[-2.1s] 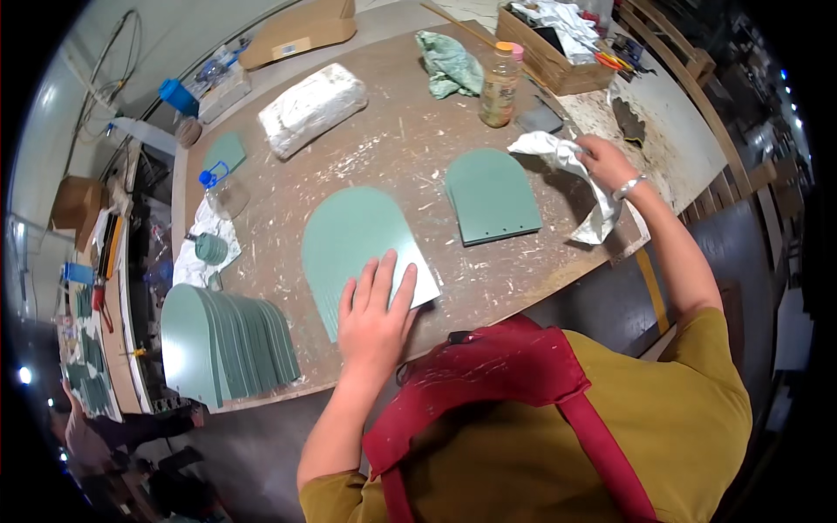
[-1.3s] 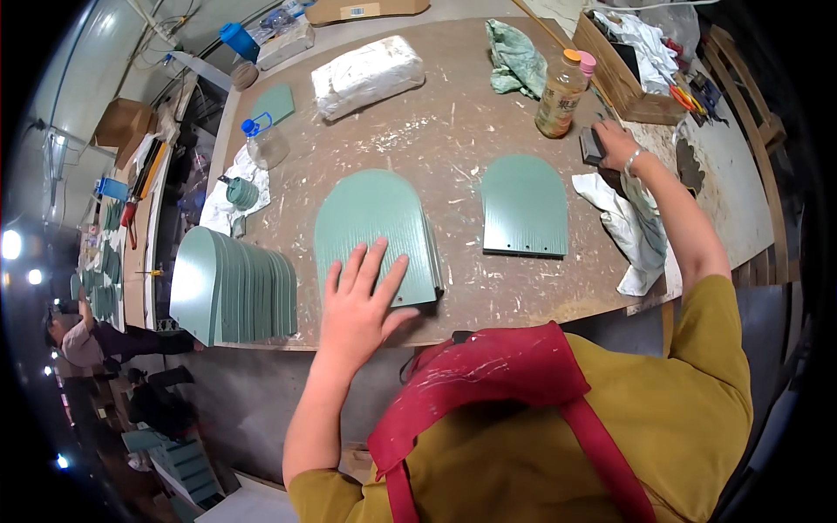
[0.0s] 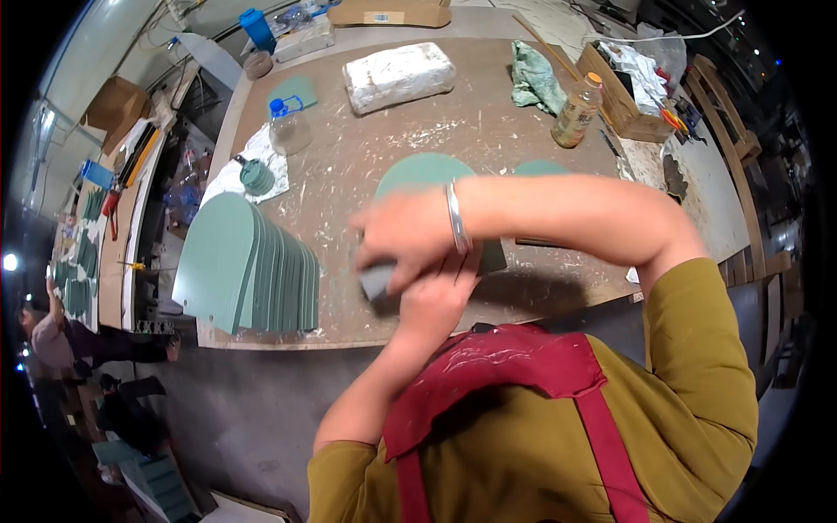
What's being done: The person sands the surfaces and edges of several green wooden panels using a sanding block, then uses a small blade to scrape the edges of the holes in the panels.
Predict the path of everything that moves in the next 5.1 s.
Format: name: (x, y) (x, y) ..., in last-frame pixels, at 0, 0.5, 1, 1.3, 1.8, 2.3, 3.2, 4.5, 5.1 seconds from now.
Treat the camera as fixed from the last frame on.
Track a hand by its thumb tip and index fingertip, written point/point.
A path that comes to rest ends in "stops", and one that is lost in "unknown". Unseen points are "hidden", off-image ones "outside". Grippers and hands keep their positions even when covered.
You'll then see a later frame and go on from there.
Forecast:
gray sanding block: (379, 278) (413, 134) (521, 155) (524, 161) (464, 100) (351, 251) (382, 160) (503, 152) (477, 243)
green arched wooden panel: (429, 196) (429, 196) (414, 193) (437, 213) (432, 211) (434, 201) (421, 206) (434, 216) (434, 214)
left hand: (476, 282)/(473, 246) (482, 276)/(488, 239) (353, 196)/(347, 183) (378, 245)/(351, 216) (466, 279)/(464, 242) (482, 243)/(481, 200) (479, 247)/(481, 203) (419, 152)/(403, 160) (419, 148)/(402, 155)
right hand: (397, 289)/(363, 270) (417, 149)/(398, 116) (513, 140)/(502, 125) (512, 151)/(501, 126) (458, 107)/(456, 78) (365, 264)/(339, 232) (381, 171)/(395, 150) (494, 162)/(493, 137) (475, 269)/(457, 234)

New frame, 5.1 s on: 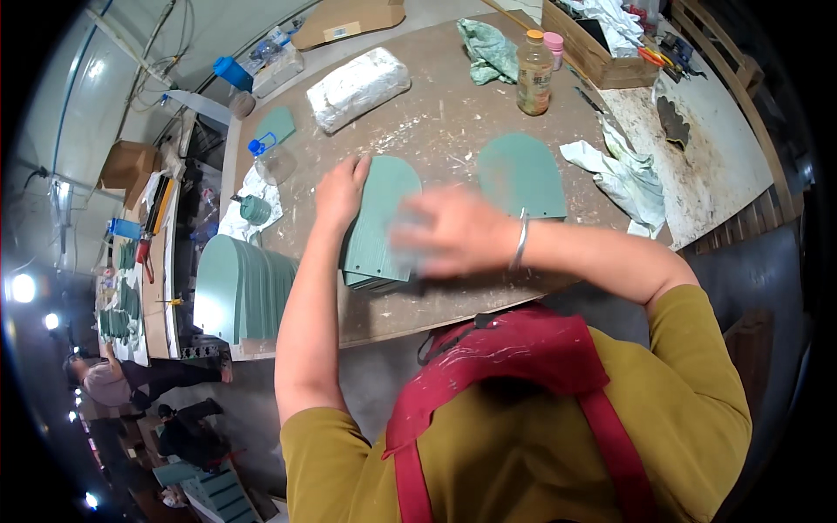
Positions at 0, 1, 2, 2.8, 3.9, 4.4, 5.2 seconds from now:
gray sanding block: (415, 242) (606, 216) (438, 234) (431, 209) (367, 142) (388, 135) (344, 164)
green arched wooden panel: (383, 220) (518, 180) stops
green arched wooden panel: hidden (357, 228) (393, 231) (386, 238) (385, 227) (388, 225) (394, 225)
left hand: (365, 160)/(358, 168) (487, 121)/(476, 120) (373, 169)/(368, 174) (364, 170)/(362, 172) (443, 271)/(436, 225) (450, 264)/(435, 221) (457, 262)/(436, 217)
right hand: (424, 265)/(393, 237) (605, 206)/(599, 188) (446, 260)/(416, 226) (425, 234)/(418, 189) (364, 151)/(373, 138) (380, 139)/(395, 132) (355, 181)/(349, 164)

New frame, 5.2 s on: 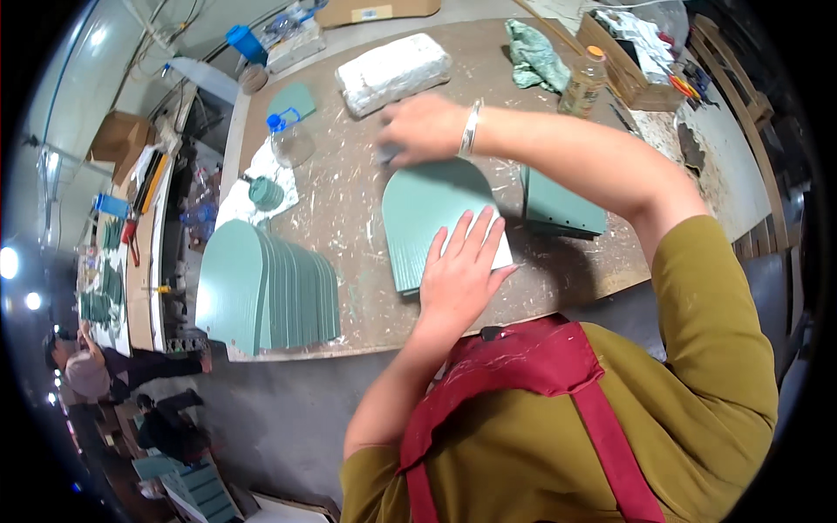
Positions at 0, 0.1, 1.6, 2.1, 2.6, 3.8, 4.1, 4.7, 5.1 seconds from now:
gray sanding block: (391, 152) (439, 113) (390, 275) (411, 151) (502, 110) (492, 158) (516, 261) (488, 138) (604, 187)
left hand: (509, 269)/(494, 220) (506, 264)/(482, 212) (520, 259)/(495, 215) (528, 257)/(516, 204) (471, 208)/(445, 168) (427, 158)/(411, 170) unknown
right hand: (404, 172)/(394, 153) (439, 121)/(432, 98) (408, 290)/(382, 269) (414, 169)/(410, 146) (494, 113)/(497, 97) (492, 169)/(488, 139) (513, 284)/(505, 244) (485, 146)/(486, 122) (612, 175)/(599, 162)

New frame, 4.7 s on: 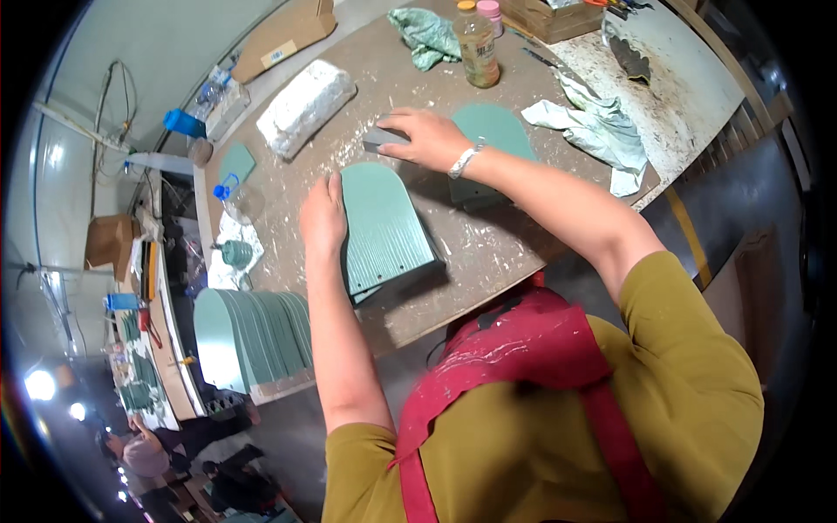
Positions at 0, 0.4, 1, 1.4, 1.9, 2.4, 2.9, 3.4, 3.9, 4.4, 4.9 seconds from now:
gray sanding block: (386, 140) (522, 140) (586, 166) (530, 161) (431, 236) (402, 193) (345, 178) (312, 278) (328, 286) (394, 140) (415, 175)
green arched wooden panel: (382, 229) (368, 238) (465, 151) (479, 145) stops
green arched wooden panel: hidden hidden (364, 256) (368, 254) (380, 247) (390, 242) (370, 243) (377, 227) (370, 230) (369, 235) (370, 242)
left hand: (334, 176)/(332, 187) (339, 181)/(338, 183) (443, 93)/(438, 100) (346, 177)/(332, 163) (342, 179)/(344, 195) (347, 175)/(349, 191) (442, 265)/(416, 222) (439, 257)/(420, 216) (439, 265)/(415, 224) (430, 265)/(412, 236) (311, 285)/(304, 279)
right hand: (382, 150)/(381, 125) (523, 125)/(510, 116) (587, 152)/(575, 140) (530, 177)/(521, 137) (437, 266)/(410, 226) (403, 213)/(395, 175) (344, 187)/(348, 171) (334, 294)/(323, 276) (337, 291)/(330, 274) (382, 133)/(374, 124) (405, 159)/(397, 159)

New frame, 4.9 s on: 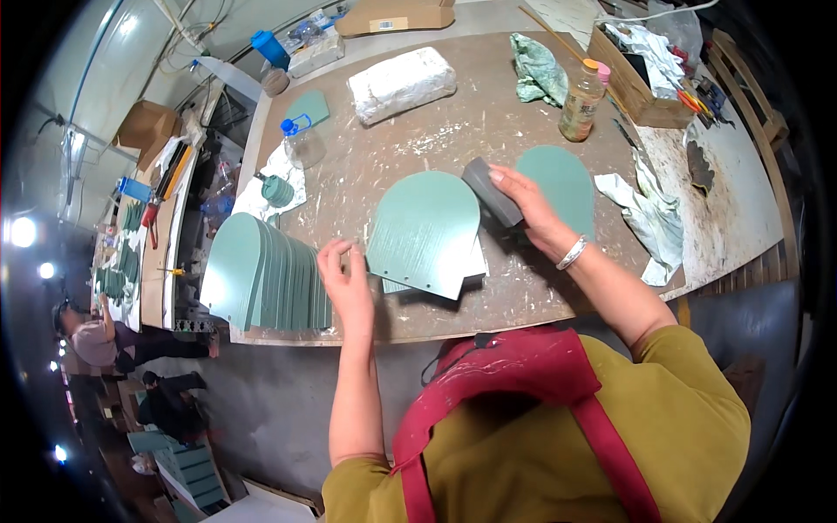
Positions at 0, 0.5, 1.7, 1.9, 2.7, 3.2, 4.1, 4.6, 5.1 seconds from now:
gray sanding block: (493, 192) (370, 229) (465, 148) (446, 180) (499, 208) (423, 155) (616, 225) (616, 199) (604, 194)
green arched wooden panel: (557, 191) (557, 191) (557, 191) (557, 191) (557, 191) (557, 191) (557, 191) (588, 226) (591, 225)
green arched wooden panel: (424, 234) (420, 238) (421, 231) (433, 242) (424, 235) (413, 238) (533, 184) (556, 190) (558, 188)
small stack of green arched panels: hidden hidden hidden hidden hidden hidden (549, 245) (585, 240) (608, 225)
left hand: (354, 250)/(349, 242) (496, 264)/(483, 220) (443, 228)/(446, 202) (413, 192)/(406, 169) (409, 187)/(400, 170) (398, 220)/(367, 200) (501, 157)/(485, 165) (519, 191)/(520, 206) (527, 239)/(526, 237)
right hand: (493, 174)/(481, 171) (380, 239)/(375, 222) (460, 151)/(464, 140) (446, 188)/(439, 159) (502, 235)/(493, 199) (427, 170)/(433, 152) (632, 210)/(610, 206) (626, 180)/(609, 181) (605, 193)/(594, 166)

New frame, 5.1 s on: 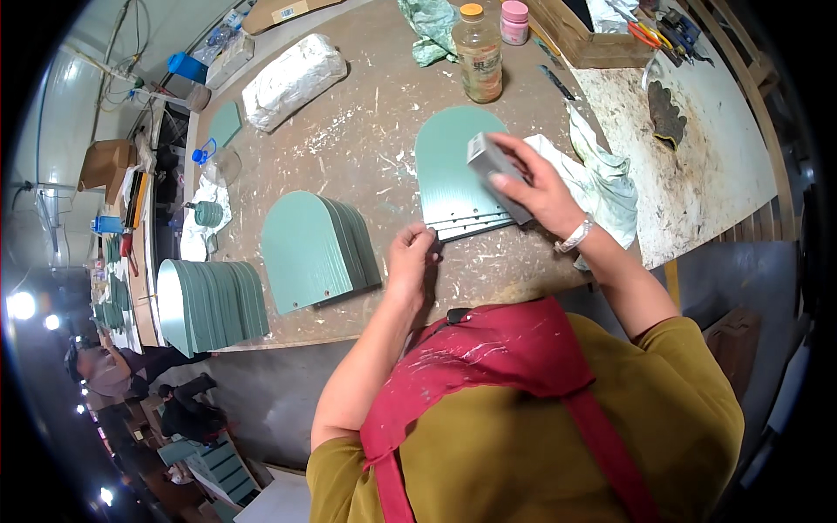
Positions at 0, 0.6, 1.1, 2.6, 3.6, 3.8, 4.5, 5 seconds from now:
gray sanding block: (500, 177) (532, 160) (484, 179) (521, 157) (529, 152) (522, 146) (515, 143) (513, 181)
green arched wooden panel: (472, 224) (470, 219) (470, 219) (451, 147) (461, 155) (468, 151) (462, 157) (446, 166)
green arched wooden panel: (460, 166) (472, 163) (468, 160) (265, 157) (275, 169) stops
small stack of green arched panels: (477, 231) (477, 231) (477, 231) (477, 231) (477, 231) (470, 229) (445, 222) (456, 225)
left hand: (428, 230)/(431, 226) (433, 211)/(439, 221) (423, 209)/(430, 216) (230, 198)/(237, 193) (421, 208)/(398, 185) (451, 204)/(424, 173) (478, 257)/(429, 199) (471, 244)/(440, 185)
right hand: (494, 178)/(488, 140) (532, 141)/(521, 131) (481, 198)/(475, 154) (521, 177)/(518, 128) (521, 146)/(524, 122) (511, 137)/(510, 115) (507, 151)/(501, 118) (512, 200)/(511, 151)

